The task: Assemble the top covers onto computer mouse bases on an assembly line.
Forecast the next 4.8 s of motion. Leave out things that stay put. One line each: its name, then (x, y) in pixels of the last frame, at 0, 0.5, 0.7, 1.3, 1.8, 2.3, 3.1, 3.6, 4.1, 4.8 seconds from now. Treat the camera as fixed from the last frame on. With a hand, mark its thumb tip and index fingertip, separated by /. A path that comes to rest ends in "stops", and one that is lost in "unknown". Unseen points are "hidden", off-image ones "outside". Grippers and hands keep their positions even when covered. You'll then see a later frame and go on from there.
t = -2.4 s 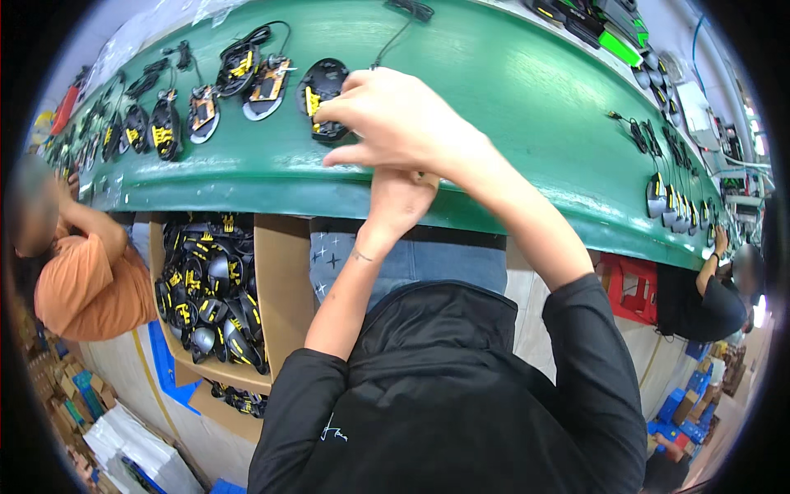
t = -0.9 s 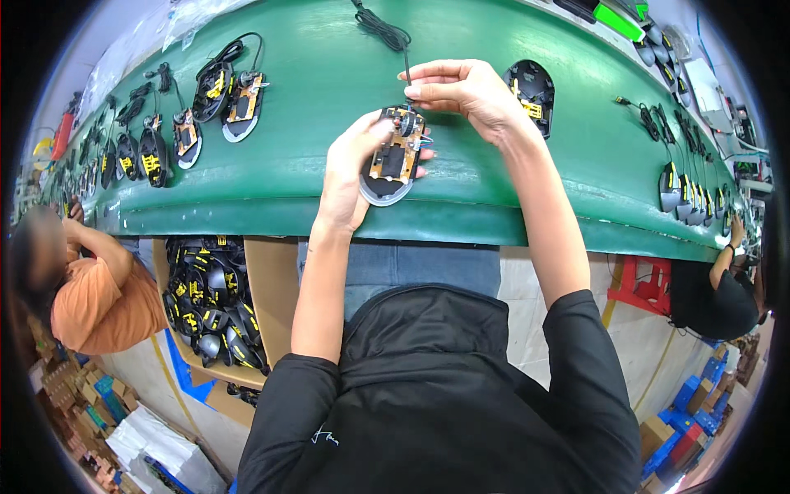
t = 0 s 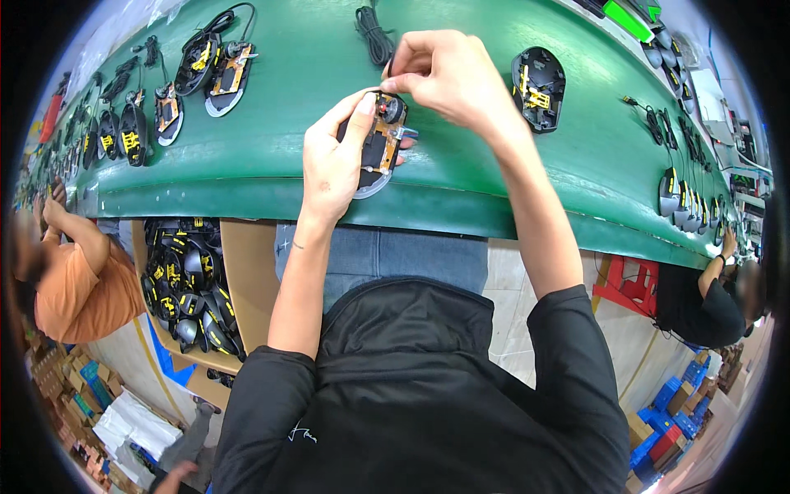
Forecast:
wired mouse base with circuit board: (379, 143) (373, 139) (372, 140) (368, 145) (364, 132) (353, 128) (339, 130) (339, 134) stops
grey, black and yellow mouse cover: (538, 89) (538, 89) (538, 89) (538, 89) (538, 89) (538, 89) (538, 89) (498, 85) (468, 110) (453, 84)
left hand: (370, 98)/(390, 95) (353, 92)/(378, 78) (354, 93)/(376, 80) (350, 100)/(370, 86) (340, 86)/(363, 73) (334, 89)/(350, 67) (341, 108)/(330, 75) (342, 115)/(333, 76) (335, 117)/(329, 80) (334, 116)/(333, 81)
right hand: (392, 84)/(398, 79) (389, 73)/(387, 65) (390, 78)/(387, 65) (376, 86)/(385, 78) (369, 71)/(373, 63) (386, 97)/(401, 77) (444, 119)/(438, 105) (511, 80)/(503, 60) (431, 86)/(469, 64) (431, 89)/(472, 43)

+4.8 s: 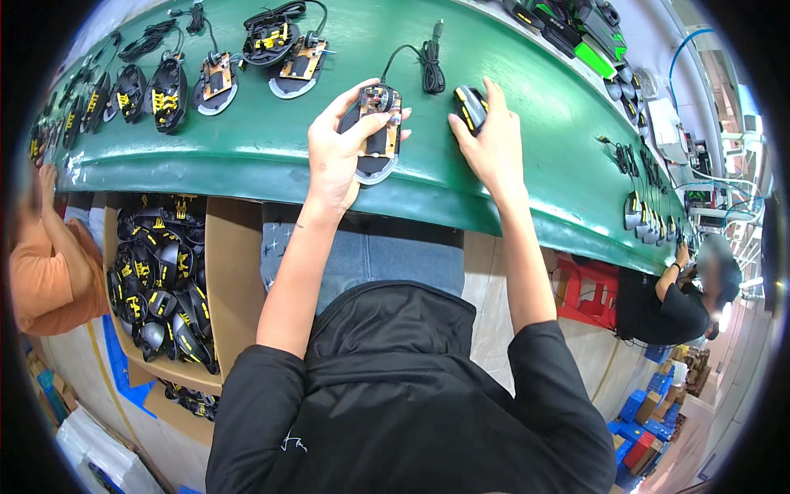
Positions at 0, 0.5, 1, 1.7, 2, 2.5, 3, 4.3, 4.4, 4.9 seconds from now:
wired mouse base with circuit board: (378, 133) (355, 140) (365, 143) (423, 140) (411, 154) (413, 144) (560, 155) hidden hidden hidden
grey, black and yellow mouse cover: (472, 111) (373, 122) (380, 116) (431, 151) (421, 159) (429, 156) (566, 151) (620, 200) stops
wired mouse base with circuit board: (300, 68) (300, 68) (300, 68) (300, 68) (300, 68) (300, 68) (300, 68) (300, 68) (300, 68) (319, 61)
grey, black and yellow mouse cover: (269, 43) (269, 43) (269, 43) (269, 43) (269, 43) (269, 43) (269, 43) (280, 39) (276, 37) (452, 91)
left hand: (385, 112)/(383, 86) (342, 100)/(375, 83) (388, 107)/(379, 82) (420, 152)/(416, 127) (424, 163)/(424, 137) (337, 119)/(372, 118) (391, 146)/(403, 135) (343, 126)/(356, 120) (323, 125)/(334, 117) (334, 73)/(291, 50)
right hand: (452, 114)/(488, 81) (361, 133)/(388, 83) (365, 144)/(410, 83) (437, 158)/(443, 133) (427, 177)/(435, 152) (415, 191)/(439, 148) (574, 164)/(569, 165) (284, 74)/(287, 45) (282, 73)/(281, 57) (488, 106)/(465, 113)

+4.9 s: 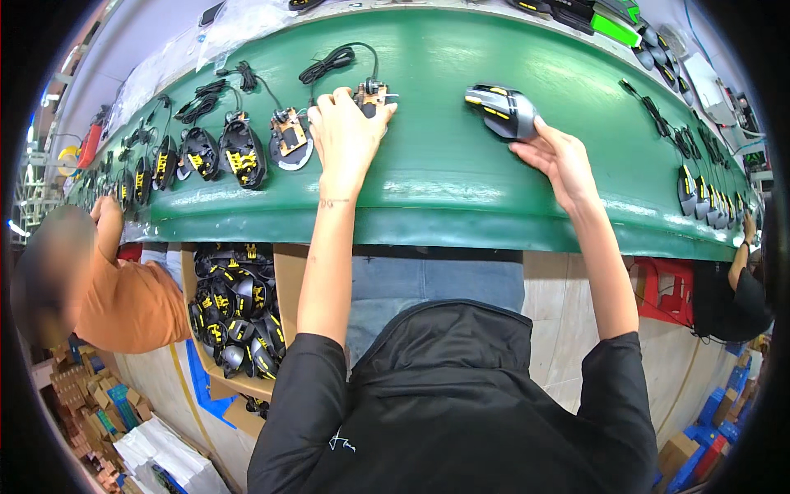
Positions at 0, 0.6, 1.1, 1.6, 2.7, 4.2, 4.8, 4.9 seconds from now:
wired mouse base with circuit board: (372, 101) (422, 171) (419, 171) (398, 161) (391, 171) (383, 171) (385, 158) (424, 135)
grey, black and yellow mouse cover: (502, 111) (517, 121) (517, 121) (517, 121) (508, 125) (365, 187) (365, 175) (409, 130)
left hand: (390, 109)/(342, 94) (447, 168)/(435, 136) (396, 130)/(427, 122) (379, 134)/(401, 119) (391, 150)/(386, 122) (376, 185)/(372, 162) (375, 163)/(367, 137) (368, 156)/(356, 127)
right hand: (541, 117)/(523, 126) (484, 132)/(489, 108) (466, 151)/(471, 137) (414, 170)/(421, 154) (500, 129)/(515, 100) (396, 201)/(407, 166) (403, 197)/(415, 153) (440, 160)/(459, 128)

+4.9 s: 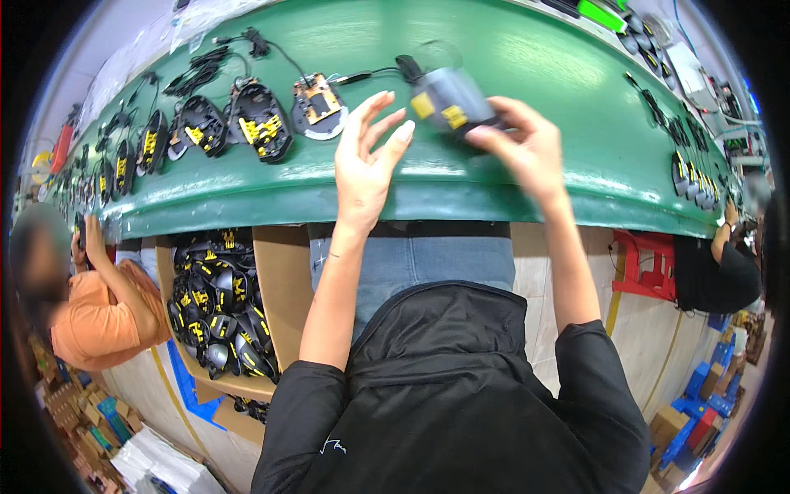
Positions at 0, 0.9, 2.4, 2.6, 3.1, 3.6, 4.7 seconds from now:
grey, black and yellow mouse cover: (452, 103) (586, 113) stops
wired mouse base with circuit board: (318, 106) (318, 106) (378, 131) (380, 136) (362, 129) (372, 142) (356, 159)
grey, black and yellow mouse cover: (260, 121) (258, 113) (487, 108) (487, 108) (487, 108) (486, 112) (352, 138)
left hand: (405, 127)/(387, 97) (290, 147)/(258, 134) (391, 115)/(369, 90) (391, 108)/(379, 85) (376, 116)/(368, 101) (377, 120)/(360, 99) (330, 117)/(356, 94)
right hand: (473, 135)/(486, 104) (295, 162)/(255, 144) (400, 100)/(403, 101) (410, 104)/(417, 92) (393, 175)/(383, 133) (478, 116)/(503, 83) (361, 178)/(376, 109)

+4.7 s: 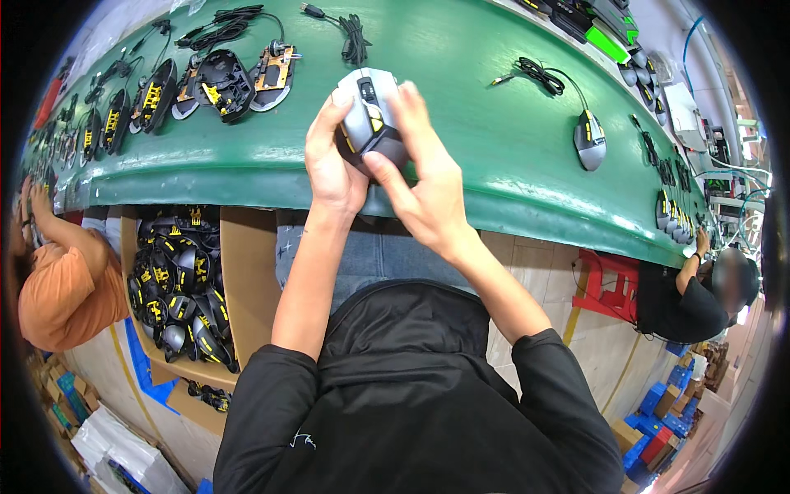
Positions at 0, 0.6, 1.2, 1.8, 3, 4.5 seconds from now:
wired mouse base with circuit board: (359, 144) (409, 136) hidden hidden hidden hidden
grey, black and yellow mouse cover: (370, 120) (411, 154) (559, 127) (569, 135) stops
wired mouse base with circuit board: (273, 77) (273, 77) (273, 77) (273, 77) (305, 85) (328, 140)
grey, black and yellow mouse cover: (227, 85) (227, 85) (227, 85) (227, 85) (460, 104) (446, 106)
left hand: (343, 96)/(371, 78) (373, 130)/(371, 111) (395, 134)/(403, 121) (270, 119)/(242, 94) (316, 60)/(316, 60) (333, 116)/(320, 93)
right hand: (363, 164)/(392, 97) (407, 185)/(431, 139) (542, 129)/(583, 134) (504, 104)/(545, 80) (448, 116)/(482, 90) (431, 130)/(436, 104)

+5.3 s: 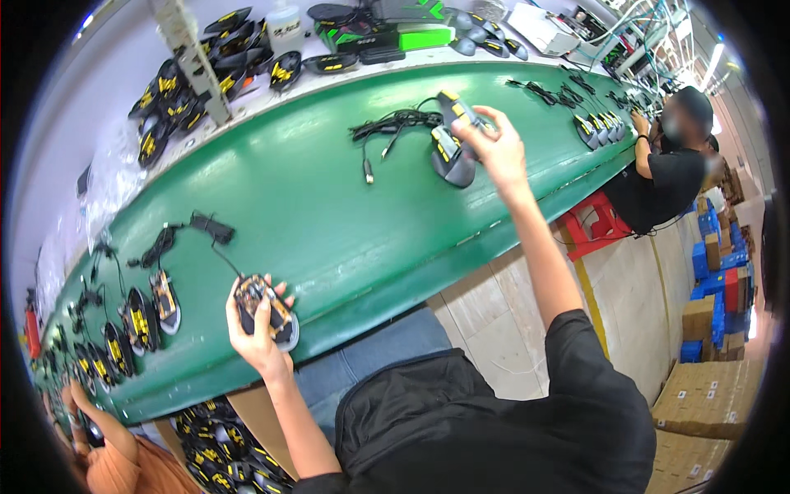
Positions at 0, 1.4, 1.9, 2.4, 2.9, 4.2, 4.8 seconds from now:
wired mouse base with circuit board: (265, 312) (254, 340) (252, 345) (256, 338) (273, 315) (263, 303) (242, 318)
grey, black and yellow mouse cover: (458, 115) (486, 32) (478, 23) hidden hidden hidden hidden
grey, black and yellow mouse cover: (142, 319) (142, 319) (142, 319) (142, 319) (142, 319) (320, 232) (317, 227)
left hand: (264, 297)/(243, 275) (251, 320)/(228, 302) (251, 326)/(230, 308) (256, 318)/(234, 300) (270, 297)/(252, 277) (257, 290)/(241, 270) (236, 300)/(227, 282)
right hand: (458, 126)/(475, 113) (472, 35)/(501, 38) (468, 25)/(486, 17) (478, 54)/(488, 46) (313, 226)/(291, 204) (308, 192)/(310, 205) (311, 248)/(326, 196)

